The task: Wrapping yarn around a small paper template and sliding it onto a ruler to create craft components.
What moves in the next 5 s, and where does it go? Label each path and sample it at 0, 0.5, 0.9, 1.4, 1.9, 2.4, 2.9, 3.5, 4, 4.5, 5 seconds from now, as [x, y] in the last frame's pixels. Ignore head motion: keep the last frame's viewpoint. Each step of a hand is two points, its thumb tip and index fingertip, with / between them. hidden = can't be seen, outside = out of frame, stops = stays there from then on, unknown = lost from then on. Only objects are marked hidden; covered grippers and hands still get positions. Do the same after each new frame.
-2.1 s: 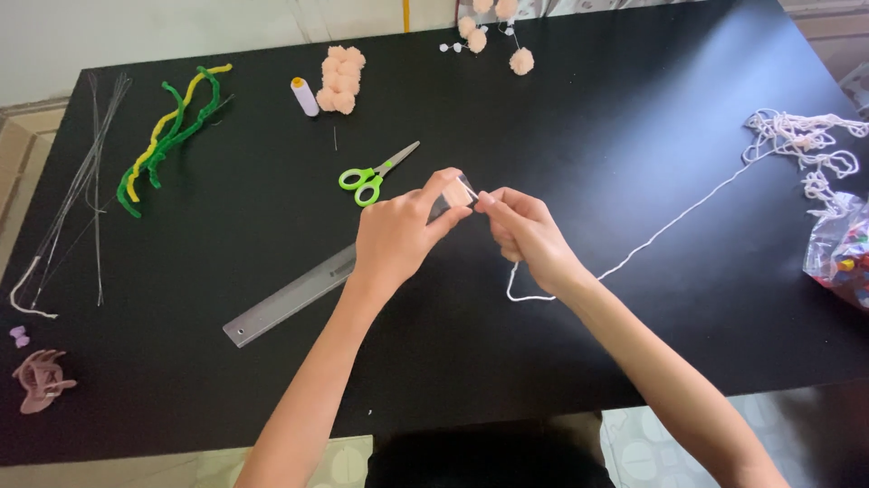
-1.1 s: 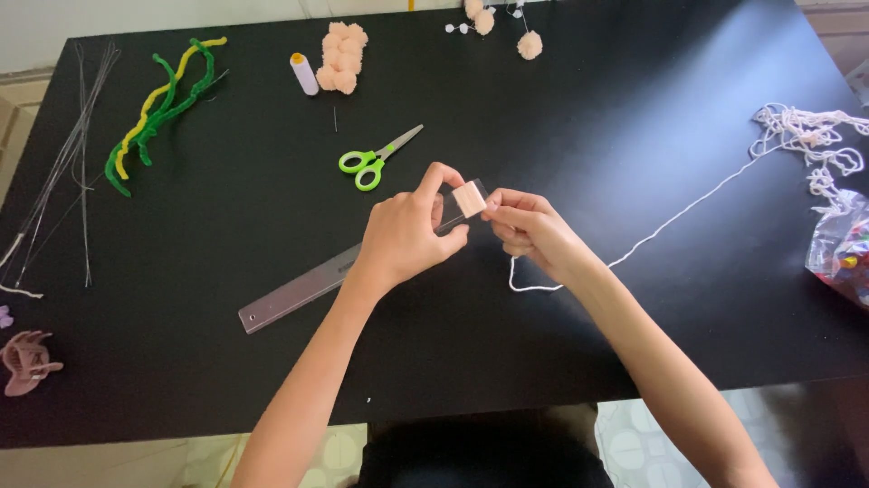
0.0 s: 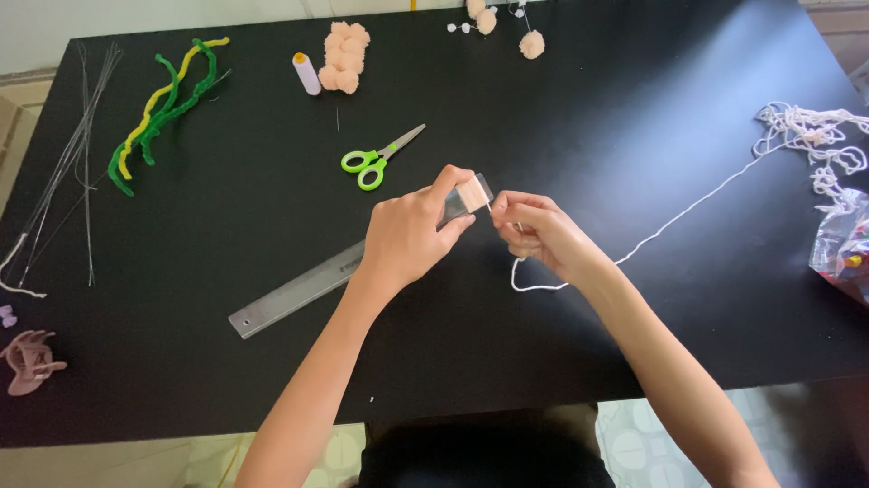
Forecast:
clear plastic ruler: [354, 259] [360, 235] [372, 242] [380, 245] [371, 245] [371, 245] [371, 244] [363, 248] [358, 258] stops
left hand: [464, 222]/[468, 187] [476, 225]/[482, 187] [486, 226]/[495, 211] [493, 239]/[498, 226] [487, 240]/[493, 228] [490, 244]/[497, 225] [490, 246]/[500, 222] [483, 237]/[489, 222] [474, 216]/[480, 196] [467, 202]/[475, 185] [467, 200]/[475, 176]
right hand: [500, 218]/[494, 222] [498, 209]/[496, 221] [502, 193]/[503, 219] [506, 194]/[509, 217] [503, 196]/[509, 213] [499, 201]/[507, 216] [497, 204]/[505, 221] [498, 204]/[508, 219] [498, 207]/[495, 210] stops

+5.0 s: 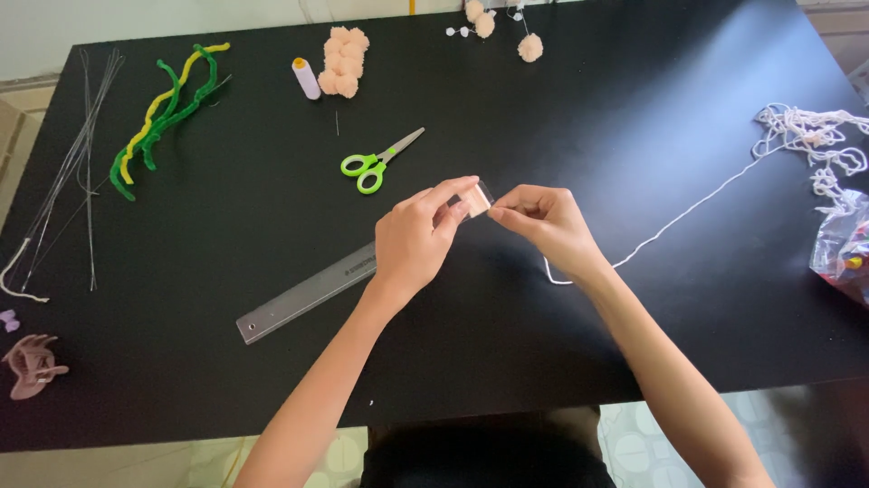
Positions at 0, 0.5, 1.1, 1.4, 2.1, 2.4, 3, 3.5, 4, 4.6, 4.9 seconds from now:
clear plastic ruler: [363, 263] [364, 260] [372, 251] [375, 250] [372, 249] [368, 249] [355, 253] [355, 258] [355, 263] [358, 264] [361, 267]
left hand: [465, 203]/[473, 179] [471, 205]/[473, 191] [483, 227]/[487, 216] [488, 235]/[491, 224] [486, 243]/[490, 233] [481, 245]/[487, 234] [477, 237]/[482, 228] [474, 226]/[473, 220] [469, 215]/[469, 202] [465, 208]/[471, 190] [465, 205]/[470, 188]
right hand: [493, 211]/[488, 212] [494, 210]/[491, 222] [503, 208]/[498, 230] [501, 205]/[498, 227] [503, 202]/[502, 222] [502, 201]/[500, 222] [495, 211]/[506, 226] [496, 213]/[503, 223] [495, 213]/[492, 216] stops

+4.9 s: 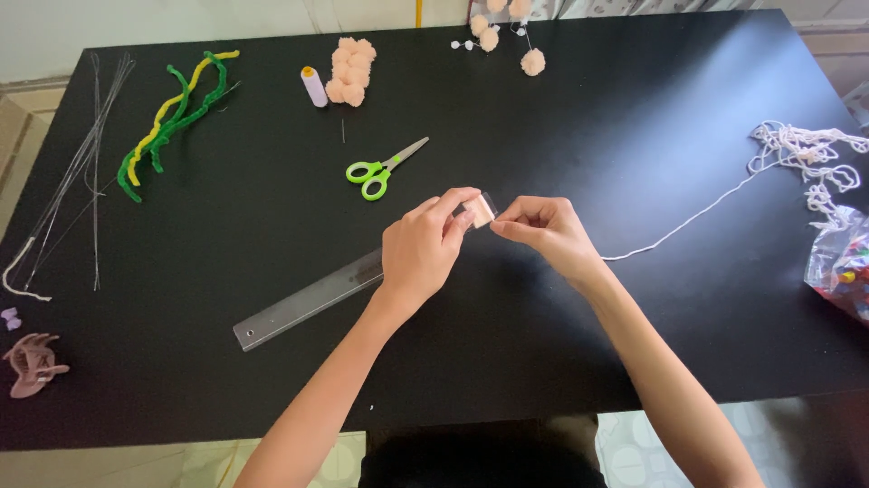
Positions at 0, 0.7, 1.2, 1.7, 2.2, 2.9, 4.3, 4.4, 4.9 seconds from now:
clear plastic ruler: [365, 271] [372, 275] [372, 273] [375, 271] [378, 263] [379, 258] [356, 264] stops
left hand: [468, 212]/[474, 196] [470, 210]/[476, 197] [470, 208]/[475, 195] [481, 217]/[475, 209] [487, 234]/[484, 224] [488, 247]/[488, 236] [479, 239]/[479, 224] [479, 235]/[483, 224] [475, 223]/[480, 217]

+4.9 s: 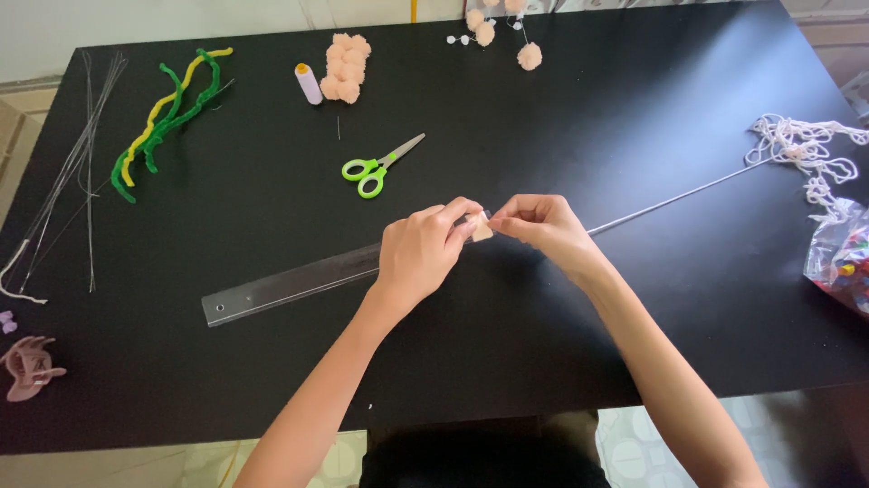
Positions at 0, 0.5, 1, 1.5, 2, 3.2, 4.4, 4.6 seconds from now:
clear plastic ruler: [350, 267] [356, 269] [362, 270] [366, 267] [369, 263] [372, 253] [355, 257] [354, 259]
pale peach yarn: [801, 145] [798, 147] [795, 149] [792, 151] [783, 152] stops
left hand: [472, 221]/[477, 214] [466, 212]/[472, 202] [467, 206]/[473, 195] [470, 206]/[468, 196] [475, 215]/[474, 205] [484, 237]/[489, 230] [475, 232]/[482, 226] [474, 229]/[481, 220]

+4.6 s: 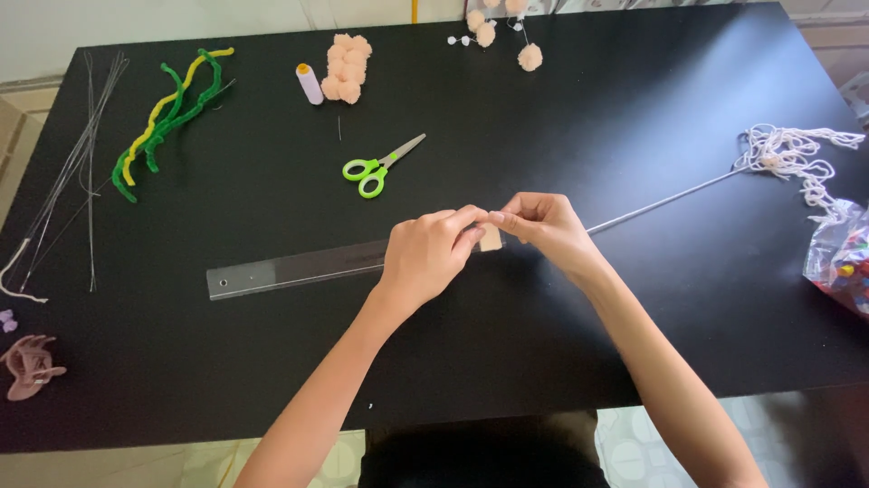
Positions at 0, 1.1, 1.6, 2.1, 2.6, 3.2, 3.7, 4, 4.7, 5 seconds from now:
clear plastic ruler: [356, 259] [360, 269] [364, 271] [366, 268] [372, 262] [375, 257] [375, 253] [375, 250] [365, 251] [357, 255]
pale peach yarn: [781, 155] [772, 160] [770, 160] [769, 161] [762, 162] [758, 163] [754, 165] stops
left hand: [475, 229]/[483, 220] [465, 206]/[468, 197] [465, 205]/[469, 197] [465, 205]/[469, 197] [474, 220]/[475, 211] [478, 232]/[480, 221] [480, 238]/[487, 227] [482, 244]/[489, 235] [477, 247]/[487, 236] [475, 244]/[481, 232]

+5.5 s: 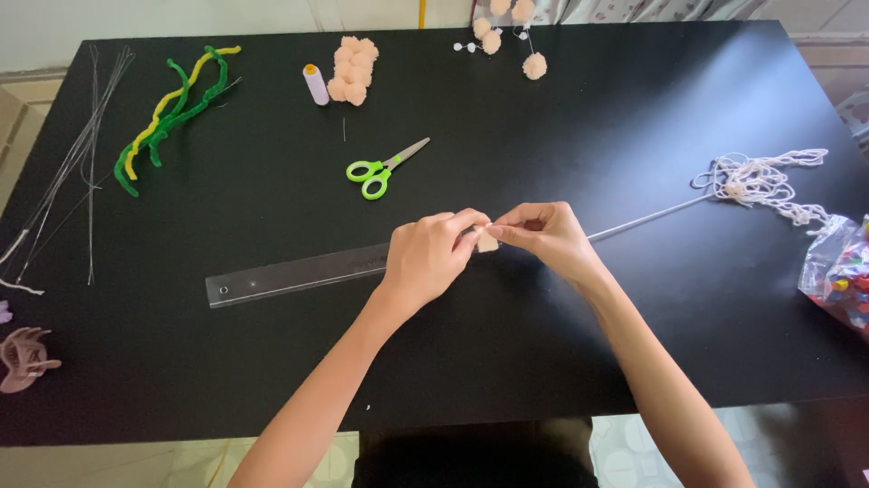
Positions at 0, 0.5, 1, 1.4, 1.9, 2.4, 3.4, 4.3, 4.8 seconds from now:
clear plastic ruler: [354, 263] [354, 267] [360, 269] [366, 270] [371, 267] [373, 262] [380, 256] [377, 255] [363, 259]
pale peach yarn: [751, 180] [748, 182] [743, 185] [741, 186] [739, 188] [733, 190] [721, 193] stops
left hand: [473, 232]/[482, 224] [468, 224]/[476, 212] [466, 214]/[474, 202] [465, 212]/[471, 198] [469, 210]/[472, 203] [473, 215]/[476, 207] [486, 237]/[491, 230] [485, 248]/[490, 242] [476, 235]/[484, 228]
right hand: [488, 232]/[491, 231] [493, 234]/[490, 230] [494, 233]/[491, 230] [492, 231]/[489, 230] [489, 228]/[489, 228] [493, 223]/[494, 228] [501, 213]/[502, 229] [491, 217]/[497, 227] [491, 221]/[497, 228]

